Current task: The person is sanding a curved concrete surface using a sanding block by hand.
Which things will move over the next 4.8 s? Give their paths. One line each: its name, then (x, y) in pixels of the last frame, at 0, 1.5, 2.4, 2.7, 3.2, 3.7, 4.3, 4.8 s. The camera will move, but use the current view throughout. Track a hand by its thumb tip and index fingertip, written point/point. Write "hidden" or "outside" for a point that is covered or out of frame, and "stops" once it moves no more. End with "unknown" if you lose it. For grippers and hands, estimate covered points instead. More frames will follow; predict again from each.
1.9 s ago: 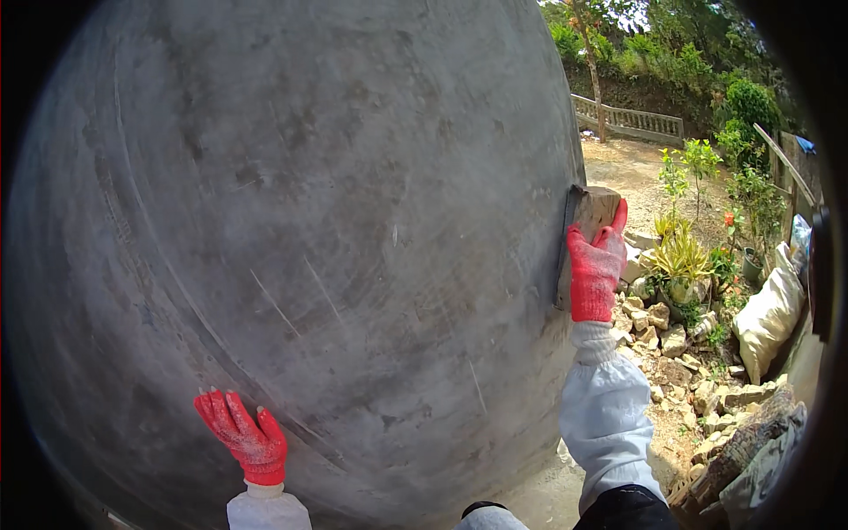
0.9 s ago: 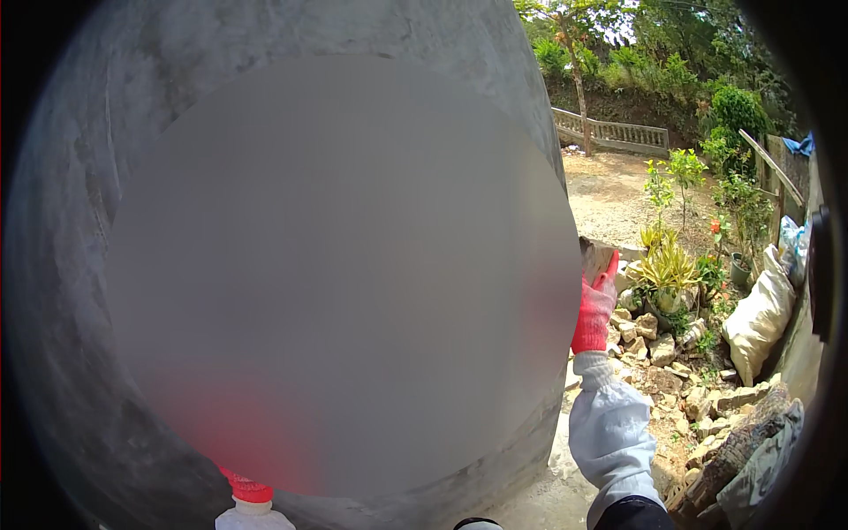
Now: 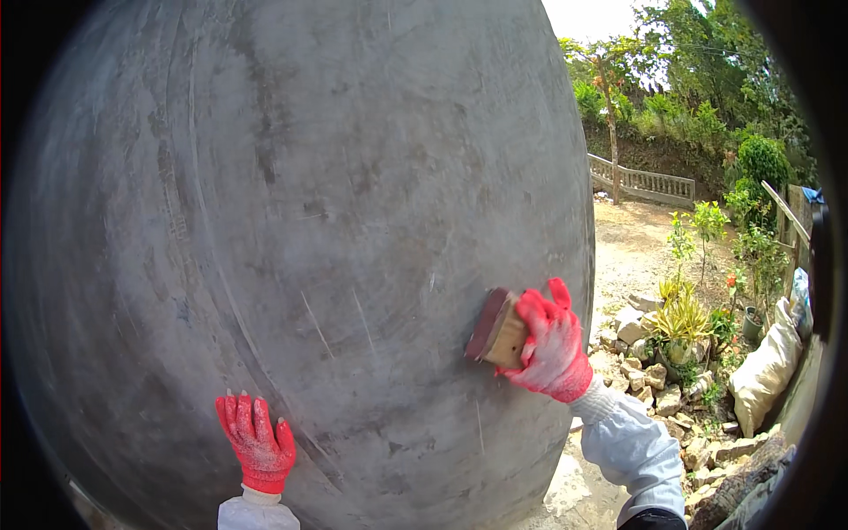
wooden sanding block: (510, 334) (277, 115) (512, 259) (333, 414) (371, 316) (426, 241) (187, 237) (171, 109)
left hand: (277, 421)/(260, 398) (293, 420)/(280, 400) (221, 482)/(199, 461) (276, 483)/(260, 464) (246, 506)/(224, 485) (243, 523)/(223, 502) (276, 528)/(255, 509) (272, 529)/(248, 509)
right hand: (513, 340)/(523, 277) (260, 149)/(265, 79) (478, 267)/(523, 205) (333, 425)/(304, 387) (363, 358)/(367, 298) (396, 265)/(434, 197) (184, 258)/(153, 193) (158, 146)/(156, 86)

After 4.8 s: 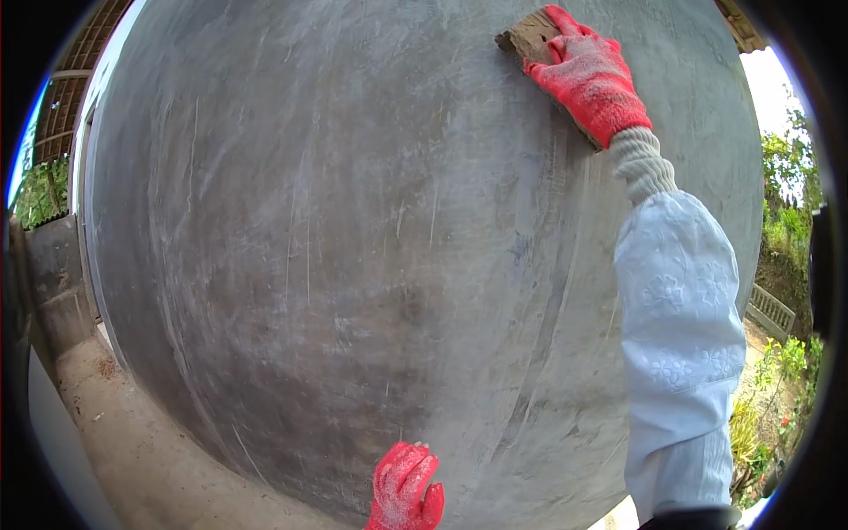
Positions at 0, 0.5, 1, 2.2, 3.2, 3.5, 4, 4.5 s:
wooden sanding block: (554, 69) (555, 142) (497, 449) (642, 443) (677, 446) (617, 468) hidden hidden
left hand: (430, 483)/(431, 458) (428, 493)/(429, 469) outside/(405, 512) (464, 467)/(468, 439) (522, 453)/(536, 432) (524, 475)/(545, 454) outside/(502, 523) outside
right hand: (527, 88)/(536, 36) (545, 177)/(531, 104) (491, 455)/(468, 434) (640, 428)/(678, 424) (665, 418)/(703, 416) (634, 437)/(683, 427) unknown

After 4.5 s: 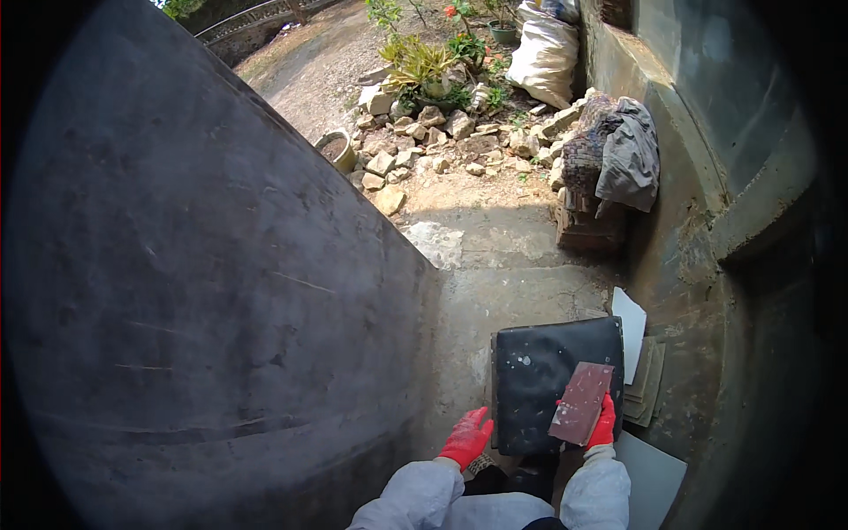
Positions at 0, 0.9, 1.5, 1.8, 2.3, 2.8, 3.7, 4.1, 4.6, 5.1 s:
wooden sanding block: (580, 403) (485, 529) (485, 529) (485, 529) (485, 529) outside (481, 415) (437, 346) (292, 263) (359, 191)
wooden stool with black padded seat: (554, 384) (545, 363) (479, 463) (447, 520) outside outside outside hidden hidden hidden
left hand: (494, 420)/(484, 406) (499, 381)/(497, 372) (451, 488)/(453, 482) outside outside outside (440, 397)/(463, 392) (415, 348)/(399, 346) (416, 317)/(390, 316) (410, 298)/(385, 291)
right hand: (611, 396)/(595, 387) (634, 341)/(631, 341) (540, 378)/(539, 372) (466, 465)/(473, 456) (460, 498)/(462, 490) (473, 469)/(477, 453) (476, 404)/(465, 413) (435, 313)/(421, 334) (283, 306)/(265, 263) (345, 220)/(352, 162)

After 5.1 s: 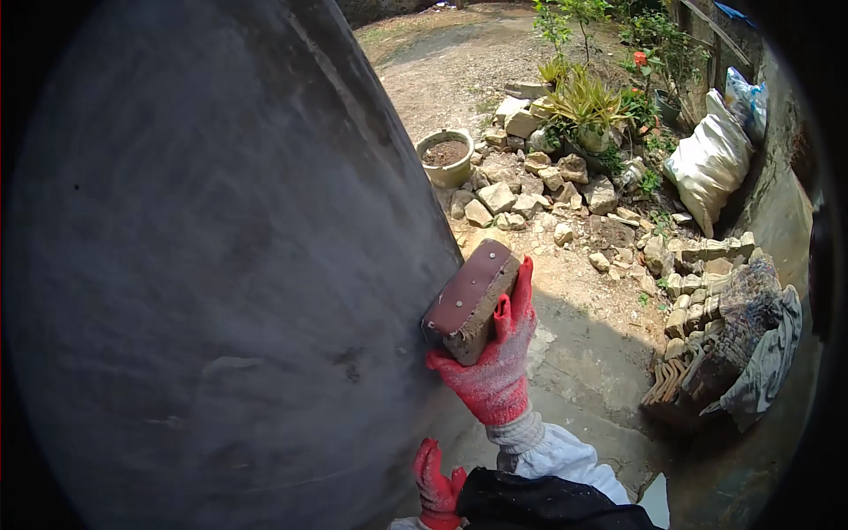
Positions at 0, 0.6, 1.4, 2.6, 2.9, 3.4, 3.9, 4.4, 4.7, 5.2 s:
wooden sanding block: (472, 302) (489, 328) (490, 302) (502, 262) (444, 144) (295, 134) (494, 274) (463, 286) (447, 49) (466, 47)
left hand: (461, 465)/(433, 446) (423, 479)/(408, 475) (349, 517)/(328, 526) (327, 518)/(303, 528) (329, 511)/(307, 520) (330, 515)/(311, 523) (337, 511)/(317, 519) (337, 507)/(319, 515) (340, 502)/(322, 508) (344, 497)/(328, 502)
right hand: (425, 353)/(499, 285) (464, 357)/(501, 340) (473, 350)/(483, 346) (472, 293)/(511, 238) (383, 175)/(433, 37) (214, 196)/(200, 19) (483, 302)/(516, 253) (425, 311)/(457, 251) (386, 21)/outside outside

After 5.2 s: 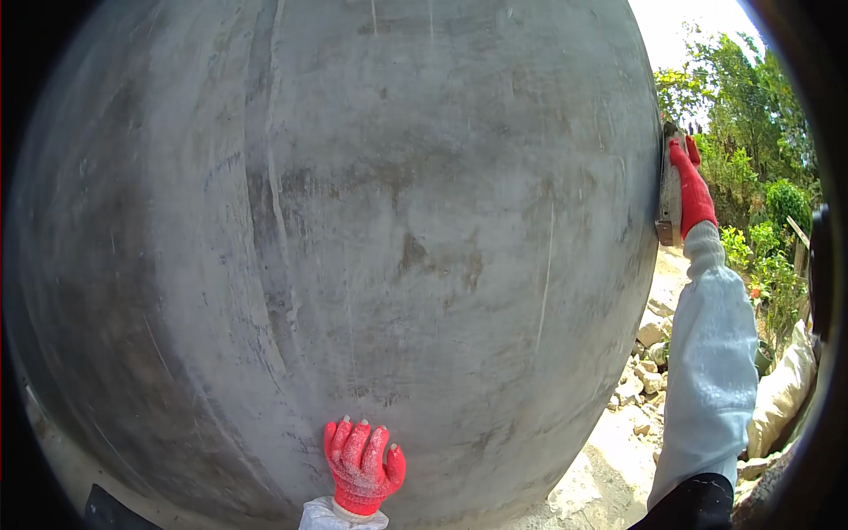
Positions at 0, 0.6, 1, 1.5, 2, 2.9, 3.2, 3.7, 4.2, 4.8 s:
wooden sanding block: (670, 185) (626, 99) (574, 355) (560, 184) (560, 137) (438, 311) (427, 136) (392, 181) (392, 59) (337, 238)
left hand: (392, 447)/(380, 432) (359, 433)/(341, 407) (321, 366)/(284, 327) (302, 368)/(268, 332) (319, 364)/(281, 328) (329, 369)/(286, 335) (364, 397)/(322, 368) (467, 283)/(403, 224) (467, 107)/(408, 26) (392, 305)/(361, 217)
right hand: (673, 144)/(666, 145) (612, 69)/(627, 50) (552, 372)/(587, 328) (534, 219)/(548, 159) (531, 152)/(553, 95) (414, 355)/(445, 274) (392, 159)/(407, 95) (399, 189)/(376, 164) (562, 193)/(548, 186) (546, 247)/(532, 250)

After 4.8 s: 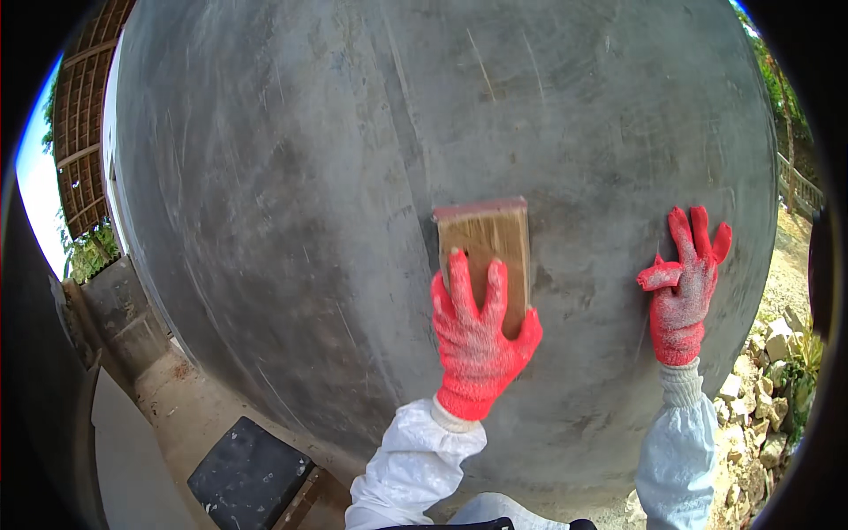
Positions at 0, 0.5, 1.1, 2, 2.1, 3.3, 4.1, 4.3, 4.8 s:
wooden sanding block: (484, 265) (419, 276) (394, 288) (384, 265) (414, 385) (518, 337) (537, 275) (538, 270) (530, 181)
left hand: (524, 311)/(498, 258) (456, 311)/(420, 266) (417, 309)/(393, 267) (398, 272)/(357, 227) (433, 397)/(403, 375) (535, 365)/(528, 336) (575, 307)/(556, 268) (564, 313)/(546, 270) (487, 338)/(450, 290)
right hand: (662, 269)/(646, 274) (664, 270)/(649, 275) (669, 277)/(663, 237) (667, 271)/(656, 285) (674, 265)/(665, 279) (597, 399)/(608, 365) (542, 415)/(558, 374) (538, 340)/(548, 304) (528, 251)/(551, 187)

